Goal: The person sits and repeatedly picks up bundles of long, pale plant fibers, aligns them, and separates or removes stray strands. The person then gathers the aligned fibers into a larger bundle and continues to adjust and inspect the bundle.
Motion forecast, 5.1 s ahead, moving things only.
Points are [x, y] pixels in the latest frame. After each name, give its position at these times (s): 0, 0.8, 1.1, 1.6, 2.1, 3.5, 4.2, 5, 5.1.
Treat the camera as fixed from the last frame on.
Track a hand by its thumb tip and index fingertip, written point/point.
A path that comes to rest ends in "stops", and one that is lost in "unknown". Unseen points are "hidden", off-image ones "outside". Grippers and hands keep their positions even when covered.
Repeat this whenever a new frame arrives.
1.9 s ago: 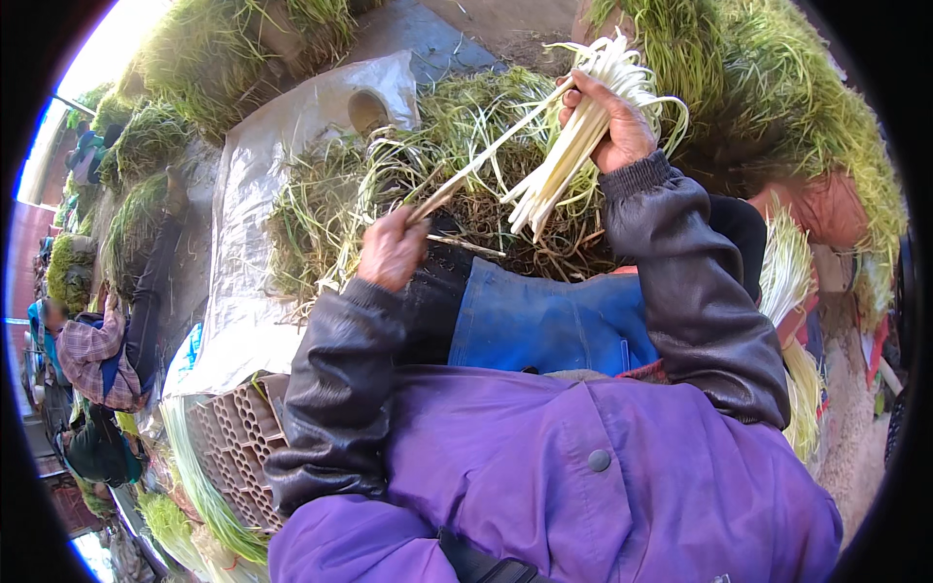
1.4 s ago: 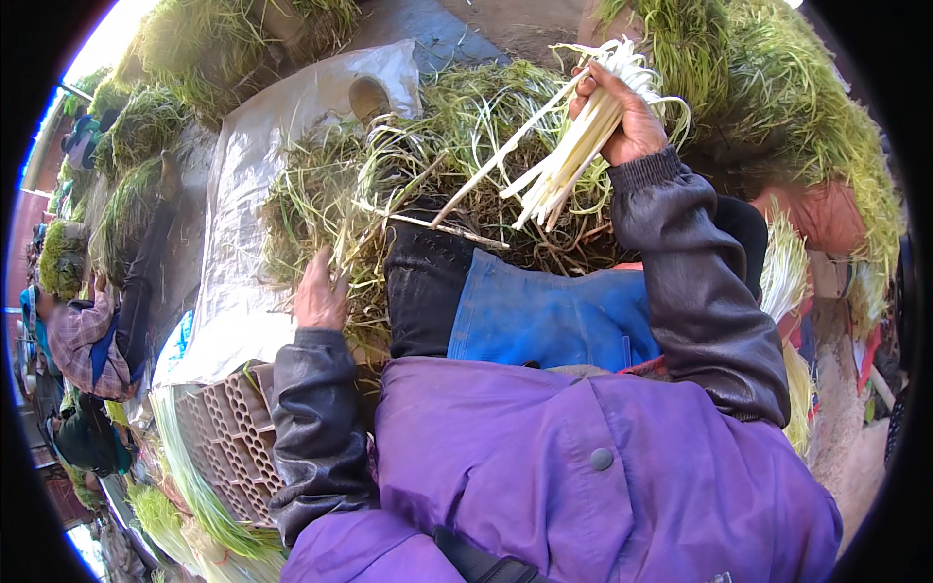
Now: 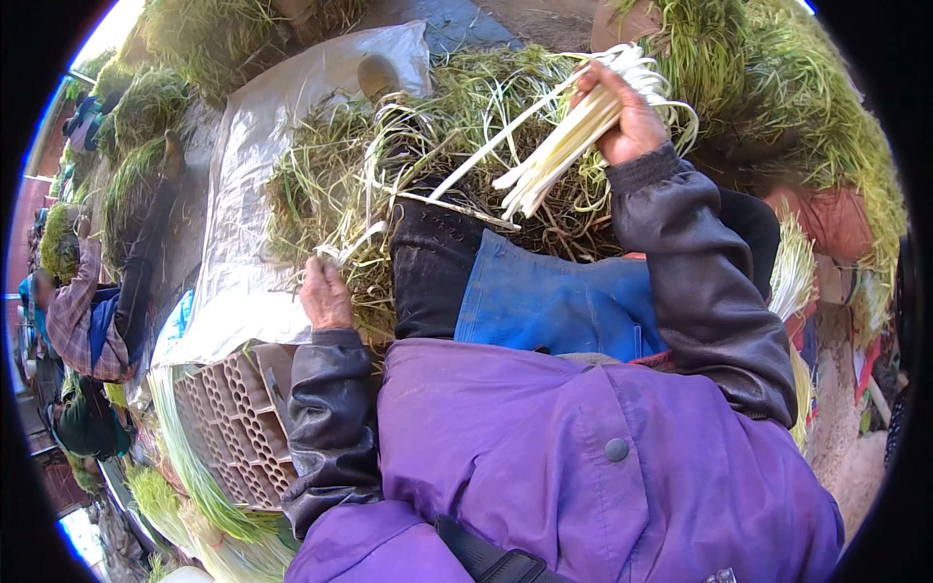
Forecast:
bundle of pale peeled stalks: [590, 117] [586, 127] [563, 135] [536, 154] [546, 153] [548, 155] [611, 127] [616, 128] [621, 127]
single long pale stalk: [510, 128] [476, 127] [456, 134] hidden hidden hidden hidden hidden hidden
left hand: [324, 262]/[326, 269] [462, 170]/[484, 176] [461, 158]/[482, 159] [492, 177]/[499, 202] [456, 82]/[472, 94] [417, 81]/[426, 88] [450, 120]/[458, 107] [518, 94]/[513, 97] [513, 94]/[508, 103]
right hand: [598, 62]/[588, 63] [571, 77]/[554, 79] [535, 109]/[520, 107] [508, 141]/[489, 144] [519, 152]/[504, 158] [534, 184]/[520, 183] [585, 123]/[559, 126] stops

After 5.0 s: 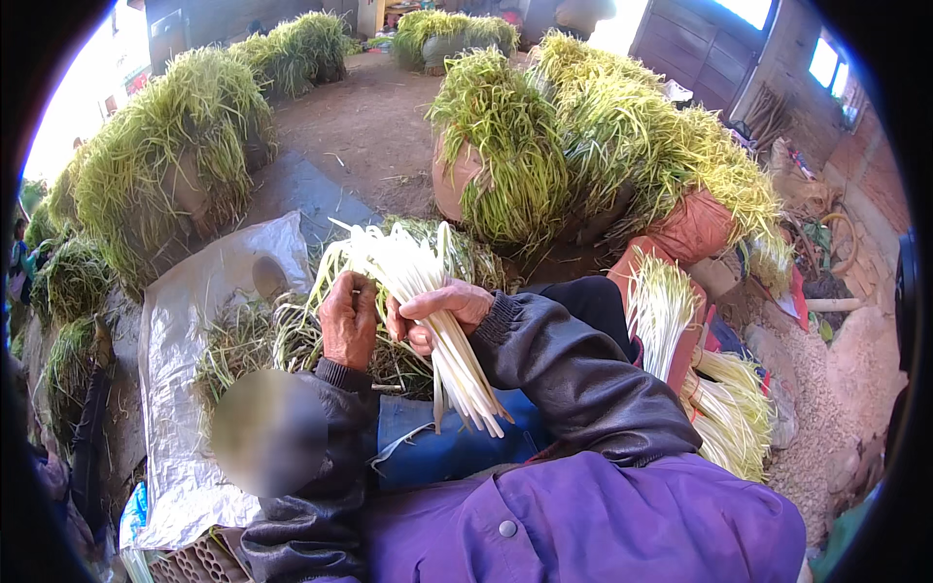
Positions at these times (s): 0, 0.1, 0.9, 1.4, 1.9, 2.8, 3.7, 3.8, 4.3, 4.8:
bundle of pale peeled stalks: [430, 299] [433, 297] [438, 286] [444, 288] [456, 260] [504, 231] [470, 256] [457, 266] [411, 320] [380, 348]
pair of brownish leafy stalks: [334, 384] [334, 384] [334, 384] [334, 384] [334, 384] [300, 390] [245, 384] [248, 387] [287, 388] [322, 376]
left hand: [368, 290]/[366, 293] [366, 290]/[365, 297] [394, 269]/[375, 250] [372, 269]/[370, 267] [255, 383]/[242, 371] [292, 390]/[305, 368] [212, 343]/[190, 312] [216, 349]/[200, 316] [277, 364]/[273, 355] [329, 365]/[327, 354]
right hand: [402, 308]/[389, 319] [403, 304]/[390, 315] [431, 278]/[410, 292] [438, 276]/[415, 286] [464, 247]/[438, 254] [512, 185]/[500, 187] [472, 204]/[454, 197] [451, 223]/[435, 223] [387, 286]/[375, 285] [354, 355]/[344, 346]

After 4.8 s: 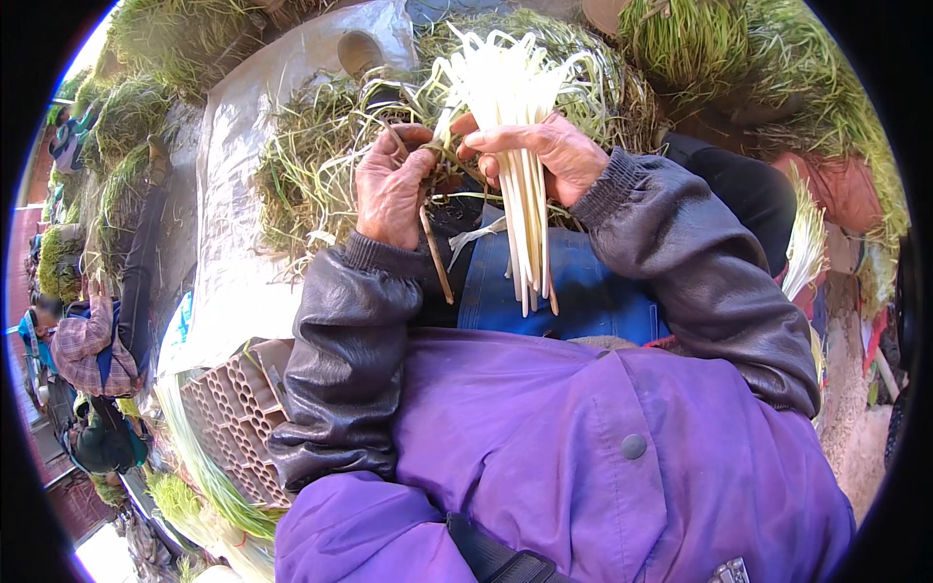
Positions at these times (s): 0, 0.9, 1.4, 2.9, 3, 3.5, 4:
bundle of pale peeled stalks: [515, 138] [521, 144] [521, 145] [650, 60] [650, 60] [624, 76] [667, 59]
pair of brownish leafy stalks: [426, 160] [448, 158] [457, 164] [564, 65] [563, 65] [552, 79] [518, 92]
left hand: [428, 150]/[428, 134] [457, 165]/[458, 145] [456, 154]/[470, 154] [345, 190]/[348, 166] [367, 169]/[369, 138] [532, 124]/[535, 129] [393, 202]/[407, 218]
right hand: [473, 140]/[457, 126] [481, 144]/[470, 142] [487, 136]/[472, 136] outside outside [641, 10]/[614, 5] [676, 15]/[664, 5]

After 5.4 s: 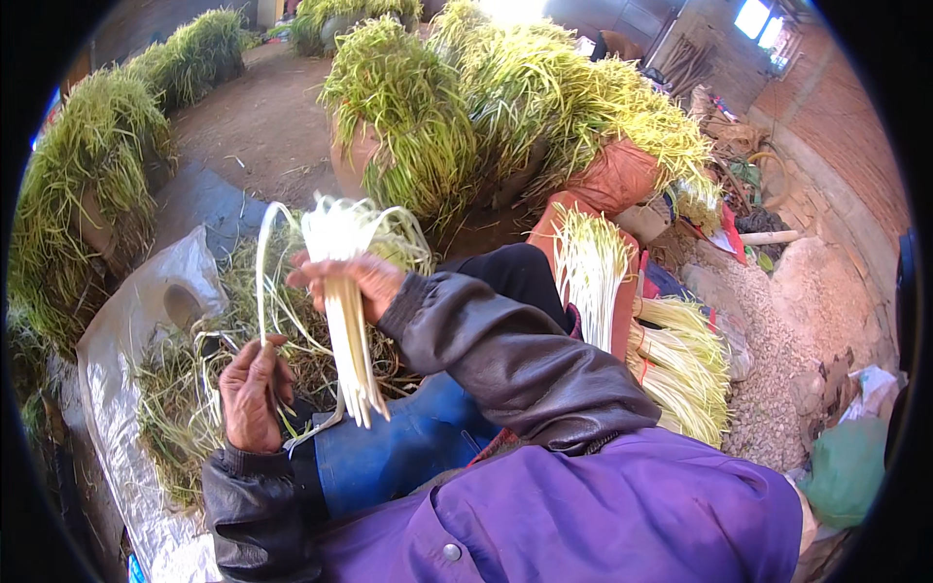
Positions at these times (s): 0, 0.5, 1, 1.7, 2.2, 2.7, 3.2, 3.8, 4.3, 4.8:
bundle of pale peeled stalks: [340, 284] [316, 321] [329, 304] [379, 251] [341, 294] [348, 276] [360, 263] [377, 233] [396, 230] [384, 231]
pair of brownish leafy stalks: [262, 299] [299, 366] [293, 352] [321, 288] [310, 329] hidden hidden hidden hidden hidden
single green leafy stalk: hidden hidden hidden hidden hidden hidden [290, 342] [290, 342] [315, 332] [212, 302]
left hand: [267, 346]/[283, 341] [291, 366]/[309, 373] [286, 399]/[302, 409] [208, 511]/[196, 490] [305, 381]/[312, 367] [260, 467]/[218, 442] [219, 482]/[190, 474] [236, 377]/[224, 365] [343, 350]/[341, 359] [224, 302]/[223, 302]
right hand: [313, 267]/[300, 258] [282, 314]/[283, 323] [294, 280]/[291, 284] [361, 194]/[351, 207] [318, 258]/[310, 260] [326, 250]/[313, 251] [340, 233]/[330, 237] [381, 147]/[366, 159] [396, 161]/[380, 163] [382, 178]/[364, 178]

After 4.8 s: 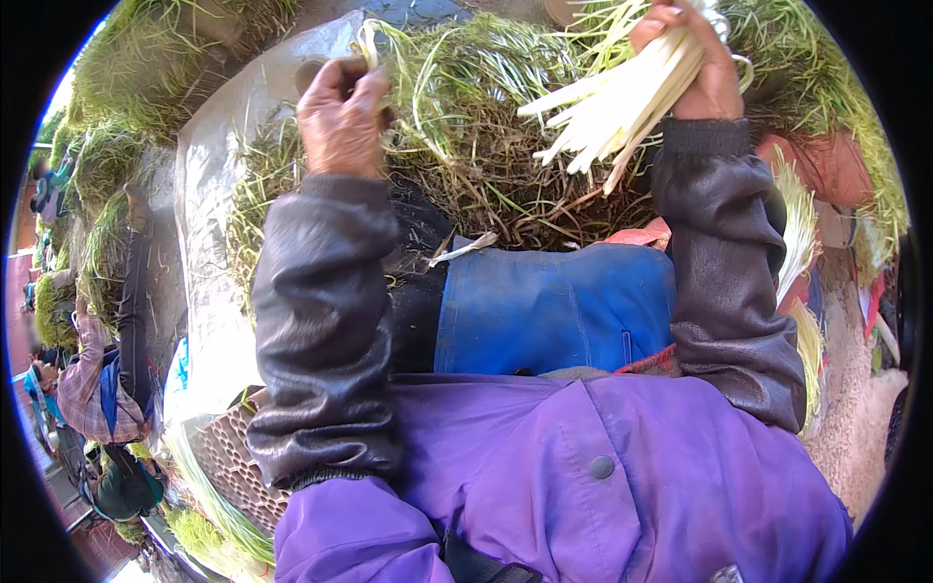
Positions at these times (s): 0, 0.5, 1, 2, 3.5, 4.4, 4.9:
bundle of pale peeled stalks: [656, 70] [506, 155] [497, 166] [519, 131] [593, 78] [557, 119] [502, 168]
single green leafy stalk: [372, 66] [427, 185] [441, 195] [421, 173] [482, 112] [350, 160] hidden
left hand: [384, 76]/[381, 76] [444, 217]/[434, 204] [449, 208]/[452, 208] [340, 279]/[338, 285] [307, 320]/[312, 318] [368, 128]/[395, 122] [439, 149]/[449, 137]
right hand: [681, 10]/outside [473, 150]/[466, 145] [461, 166]/[458, 160] [503, 89]/[496, 82] [601, 33]/[589, 29] [522, 93]/[511, 84] [471, 162]/[458, 149]

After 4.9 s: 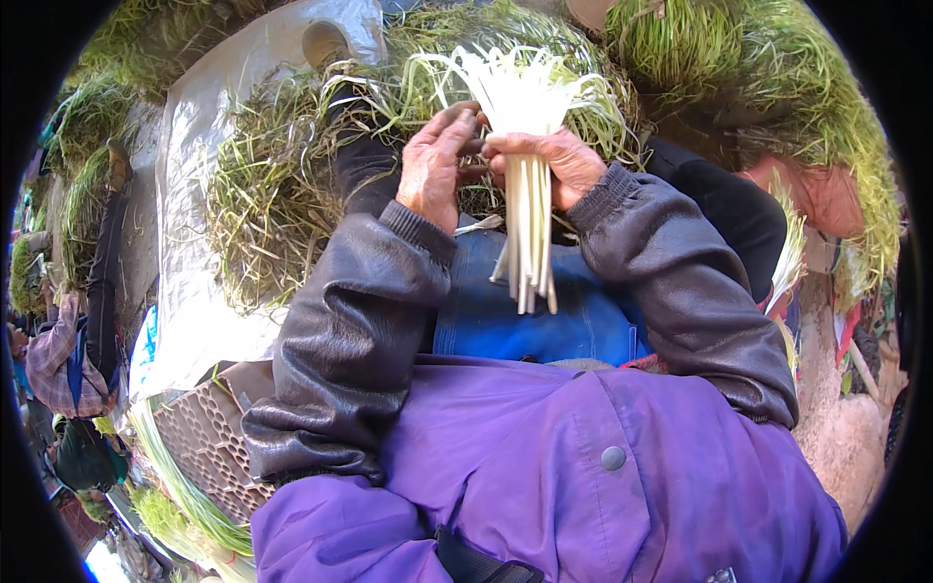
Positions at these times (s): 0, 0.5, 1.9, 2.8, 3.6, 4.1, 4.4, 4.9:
bundle of pale peeled stalks: [526, 149] [646, 91] [639, 101] [633, 92] [676, 85] [689, 77] [687, 81] [666, 89]
single green leafy stalk: hidden [457, 115] [491, 28] [576, 72] [585, 60] [528, 77] [580, 59] [581, 60]
left hand: [463, 120]/[471, 110] [479, 138]/[467, 152] [471, 60]/[496, 66] [561, 94]/[565, 95] [484, 95]/[474, 105] [370, 146]/[366, 156] [269, 259]/[266, 255] [507, 132]/[500, 98]
right hand: [498, 138]/[481, 123] [661, 29]/[642, 30] [641, 55]/[622, 39] [596, 71]/[592, 61] [670, 41]/[661, 39] [694, 37]/[684, 32] [710, 39]/[699, 33] [702, 40]/[675, 20]

